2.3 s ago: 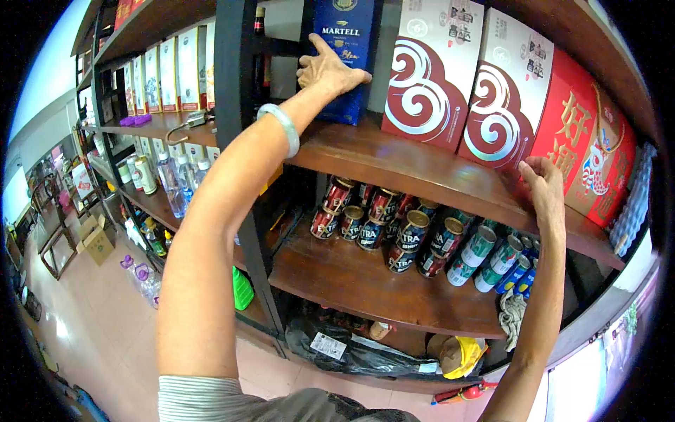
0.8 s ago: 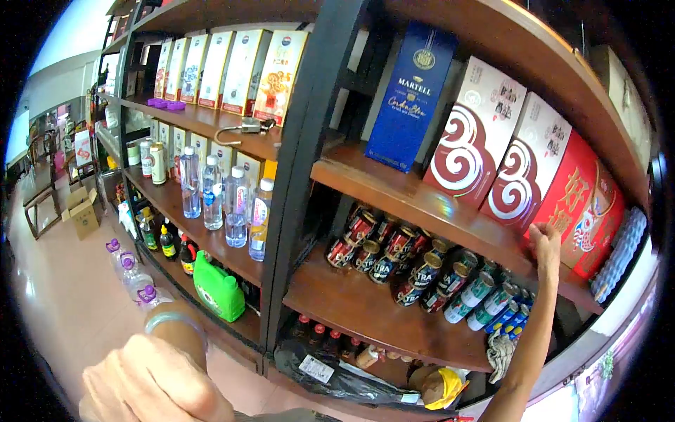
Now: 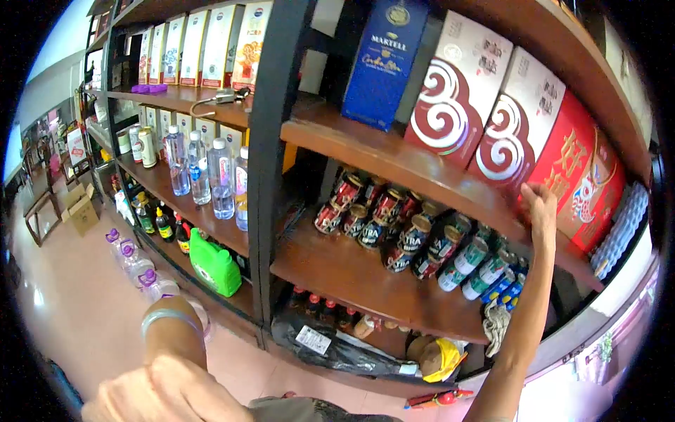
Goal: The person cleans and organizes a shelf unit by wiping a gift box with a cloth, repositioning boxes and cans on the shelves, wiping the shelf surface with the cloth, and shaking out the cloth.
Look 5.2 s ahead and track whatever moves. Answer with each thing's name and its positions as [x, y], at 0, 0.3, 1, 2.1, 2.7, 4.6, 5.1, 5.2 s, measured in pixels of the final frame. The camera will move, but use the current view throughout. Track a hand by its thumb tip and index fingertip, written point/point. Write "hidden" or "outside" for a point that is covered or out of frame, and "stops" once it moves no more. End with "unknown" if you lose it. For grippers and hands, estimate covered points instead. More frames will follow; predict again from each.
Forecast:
right hand: [526, 185]/[525, 187] [524, 185]/[524, 185] [463, 330]/[459, 327] outside outside outside [498, 330]/[510, 315] [497, 331]/[508, 319]

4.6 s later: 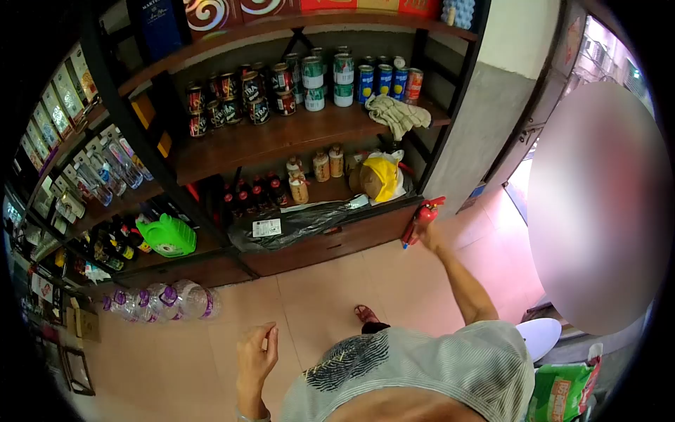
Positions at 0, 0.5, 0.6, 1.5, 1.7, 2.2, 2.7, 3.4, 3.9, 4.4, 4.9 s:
beige checked cloth: [398, 113] [396, 112] [397, 109] [324, 206] [302, 215] [296, 274] [270, 314] [282, 305] [261, 276] [259, 280] [289, 231]
left hand: [275, 331]/[273, 327] [328, 270]/[325, 266] [333, 263]/[331, 260] [298, 216]/[298, 201] [280, 207]/[282, 198] [268, 313]/[257, 302] [232, 348]/[235, 350] [263, 298]/[275, 286] [243, 271]/[259, 257] [253, 272]/[256, 258] [301, 191]/[294, 192]
right hand: [419, 228]/[418, 228] [385, 113]/[389, 97] [385, 115]/[386, 100] [337, 179]/[332, 182] [314, 193]/[307, 177] [294, 237]/[286, 237] [318, 251]/[316, 259] [327, 307]/[329, 319] [333, 265]/[331, 262] [309, 253]/[308, 252] [302, 179]/[285, 197]

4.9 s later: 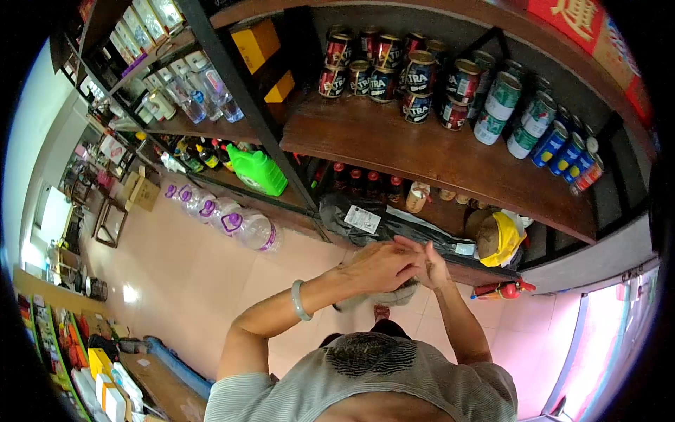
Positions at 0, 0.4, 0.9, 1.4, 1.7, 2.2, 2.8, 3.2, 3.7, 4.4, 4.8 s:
beige checked cloth: [378, 294] [365, 257] [484, 161] [478, 169] [480, 171] [480, 174] [532, 280] [547, 327] [532, 286] [439, 220] [418, 222]
red and black Extra Shot can: [337, 50] [337, 50] [337, 50] [337, 51] [335, 52] [329, 55] [538, 146] [577, 167] stops
red and black Extra Shot can: [331, 81] [331, 81] [331, 81] [335, 82] [335, 84] [335, 90] [525, 188] [559, 195] [558, 189] stops
left hand: [418, 274]/[409, 265] [403, 191]/[401, 185] [328, 97]/[308, 80] [346, 72]/[324, 60] [345, 72]/[323, 60] [347, 78]/[326, 64] [541, 182]/[529, 153] [576, 193]/[566, 168] [574, 200]/[557, 155] [309, 121]/[302, 106] [310, 107]/[308, 98]
right hand: [428, 241]/[397, 244] [395, 246]/[386, 211] [477, 173]/[497, 152] [473, 162]/[491, 160] [471, 163]/[491, 161] [471, 159]/[490, 147] [544, 273]/[549, 263] [555, 324]/[557, 318] [542, 285]/[544, 275] [448, 215]/[451, 206] [423, 220]/[428, 208]

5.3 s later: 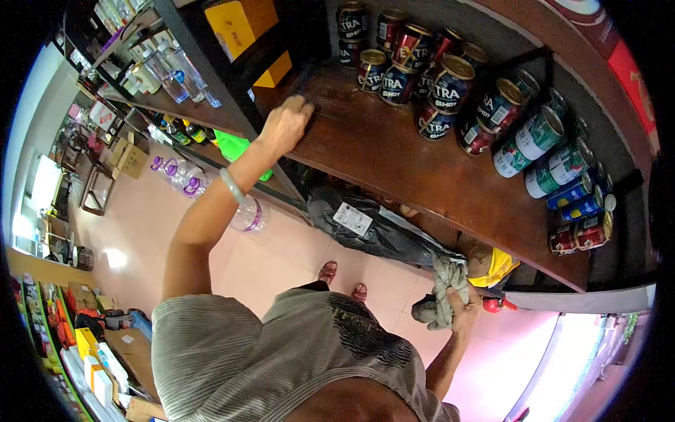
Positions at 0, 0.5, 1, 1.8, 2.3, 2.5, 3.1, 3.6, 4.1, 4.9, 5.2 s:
beige checked cloth: [443, 290] [443, 285] [439, 283] [451, 293] [482, 291] [462, 307] [481, 319] [484, 343] [469, 315] [461, 326] [462, 338]
red and black Extra Shot can: [450, 84] [450, 84] [450, 84] [450, 84] [452, 84] [451, 85] [547, 182] [579, 218] stops
red and black Extra Shot can: [436, 121] [436, 121] [436, 121] [436, 121] [438, 122] [438, 124] [519, 211] [551, 233] stops
red and black Extra Shot can: [500, 105] [500, 105] [500, 105] [500, 105] [500, 105] [500, 105] [500, 105] [500, 105] [500, 105] [539, 164] [562, 191]
red and black Extra Shot can: [477, 137] [477, 137] [477, 137] [477, 137] [477, 137] [477, 137] [477, 137] [477, 137] [477, 137] [511, 195] [535, 213]
left hand: [299, 119]/[305, 107] [316, 132]/[331, 112] [276, 110]/[274, 100] [300, 96]/[299, 88] [451, 130]/[421, 86] [456, 125]/[429, 93] [535, 220]/[528, 183] [564, 247]/[558, 211] [506, 174]/[474, 125] [521, 201]/[509, 168] [540, 223]/[532, 187]
right hand: [449, 291]/[454, 279] [450, 285]/[456, 272] [445, 284]/[451, 270] [458, 293]/[463, 283] [482, 296]/[498, 283] [469, 308]/[482, 295] [482, 321]/[492, 311] [489, 343]/[497, 335] [474, 313]/[482, 303] [464, 327]/[476, 319] [466, 339]/[476, 332]

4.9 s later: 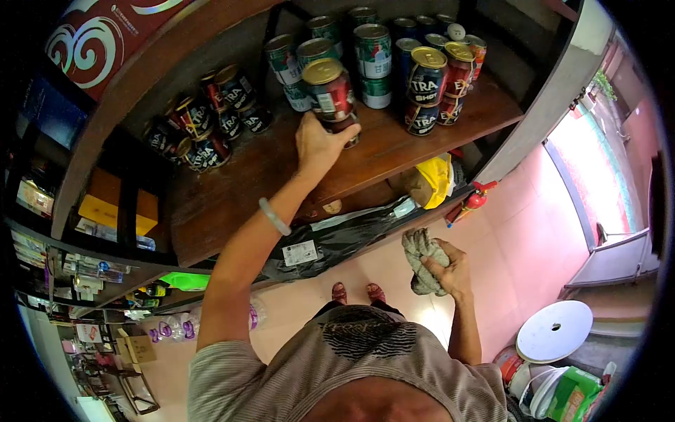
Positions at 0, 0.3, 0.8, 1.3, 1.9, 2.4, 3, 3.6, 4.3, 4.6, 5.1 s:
beige checked cloth: [424, 261] [438, 267] [414, 268] [409, 268] [411, 269] [423, 269] [412, 263] [408, 270] [403, 265] [413, 269] [399, 270]
red and black Extra Shot can: [329, 92] [381, 81] [387, 76] stops
red and black Extra Shot can: [346, 133] [386, 119] stops
red and black Extra Shot can: [235, 88] [235, 88] [235, 88] [238, 89] [269, 100] [344, 90] [346, 85] stops
red and black Extra Shot can: [254, 118] [254, 118] [254, 118] [254, 120] [293, 136] [353, 131] stops
red and black Extra Shot can: [214, 92] [214, 92] [214, 92] [214, 92] [214, 92] [214, 92] [214, 92] [274, 84] [345, 155] [359, 150] [366, 158]
red and black Extra Shot can: [230, 122] [230, 122] [230, 122] [230, 122] [230, 122] [230, 122] [230, 122] [230, 122] [230, 122] [230, 122] [245, 120]
left hand: [356, 128]/[324, 117] [398, 122]/[363, 106] [350, 124]/[309, 103] [268, 107]/[235, 118] [301, 131]/[275, 126] [362, 130]/[331, 116] [302, 130]/[275, 108] [282, 100]/[257, 83] [359, 179]/[331, 147] [377, 174]/[341, 147] [274, 152]/[254, 119]
right hand: [425, 260]/[432, 242] [441, 265]/[448, 250] [416, 263]/[419, 247] [409, 266]/[415, 249] [411, 268]/[417, 251] [424, 266]/[428, 250] [412, 260]/[414, 244] [409, 267]/[414, 253] [404, 267]/[409, 250] [412, 270]/[416, 252] [398, 272]/[401, 254]

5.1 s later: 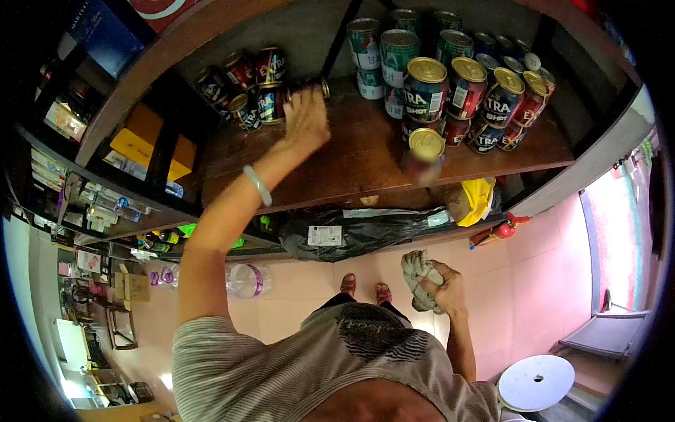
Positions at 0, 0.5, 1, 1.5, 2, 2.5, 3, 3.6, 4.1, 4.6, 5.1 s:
beige checked cloth: [422, 280] [423, 287] [421, 283] [427, 284] [421, 284] [407, 280] [418, 281] [337, 152] [341, 127] [367, 117] [328, 161]
red and black Extra Shot can: [309, 92] [319, 77] [428, 118] [430, 120] stops
red and black Extra Shot can: [270, 65] [270, 65] [270, 65] [270, 65] [270, 65] [241, 157] [339, 136] [225, 191] [241, 207] [241, 207] [238, 197]
left hand: [331, 130]/[318, 92] [325, 96]/[311, 70] [449, 143]/[426, 104] [446, 155]/[418, 110] [310, 144]/[243, 114] [249, 159]/[227, 150] [348, 150]/[317, 121] [229, 198]/[201, 177] [243, 215]/[218, 183] [246, 215]/[227, 188] [235, 209]/[219, 185]
right hand: [420, 281]/[428, 264] [423, 288]/[432, 271] [420, 286]/[429, 267] [426, 287]/[433, 270] [421, 284]/[426, 268] [407, 280]/[414, 263] [417, 280]/[424, 264] [313, 159]/[339, 120] [324, 125]/[338, 101] [320, 89]/[332, 76] [315, 156]/[325, 140]

